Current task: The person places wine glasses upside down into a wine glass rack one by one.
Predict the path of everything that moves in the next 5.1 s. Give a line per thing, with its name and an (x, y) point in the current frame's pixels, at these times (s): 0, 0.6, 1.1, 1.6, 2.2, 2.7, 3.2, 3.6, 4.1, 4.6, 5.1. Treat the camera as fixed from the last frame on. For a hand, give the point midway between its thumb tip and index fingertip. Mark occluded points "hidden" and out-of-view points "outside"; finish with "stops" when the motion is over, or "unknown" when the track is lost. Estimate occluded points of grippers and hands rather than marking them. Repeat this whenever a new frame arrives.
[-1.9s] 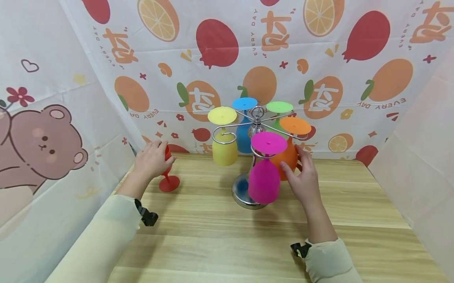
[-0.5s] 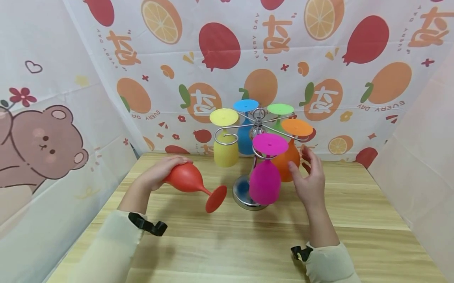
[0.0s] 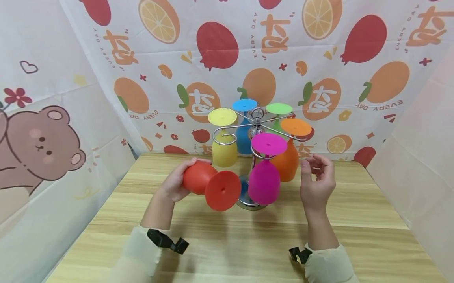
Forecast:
red plastic wine glass: (204, 179) (213, 177) (220, 176) (229, 184) (232, 185) (234, 183) (234, 183) (233, 182) (232, 180) (230, 176) (230, 171)
left hand: (191, 160) (197, 160) (206, 158) (213, 165) (217, 166) (216, 167) (211, 167) (220, 179) (219, 176) (216, 170) (214, 165)
right hand: (298, 158) (286, 169) (255, 181) (227, 191) (225, 193) (227, 189) (225, 187) (226, 187) (225, 188) (223, 188) (223, 182)

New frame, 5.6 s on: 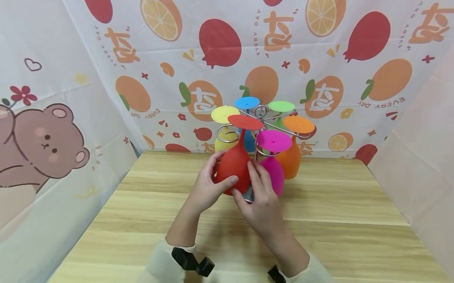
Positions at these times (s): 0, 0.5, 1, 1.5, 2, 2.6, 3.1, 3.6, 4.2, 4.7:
red plastic wine glass: (234, 167) (234, 164) (232, 162) (231, 162) (227, 163) stops
right hand: (227, 178) (226, 176) (224, 173) (222, 174) stops

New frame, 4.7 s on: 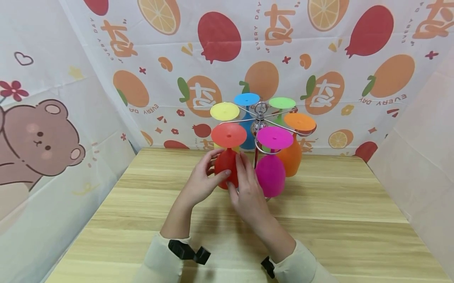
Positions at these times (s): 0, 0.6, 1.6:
right hand: (218, 170) (219, 171) (259, 166)

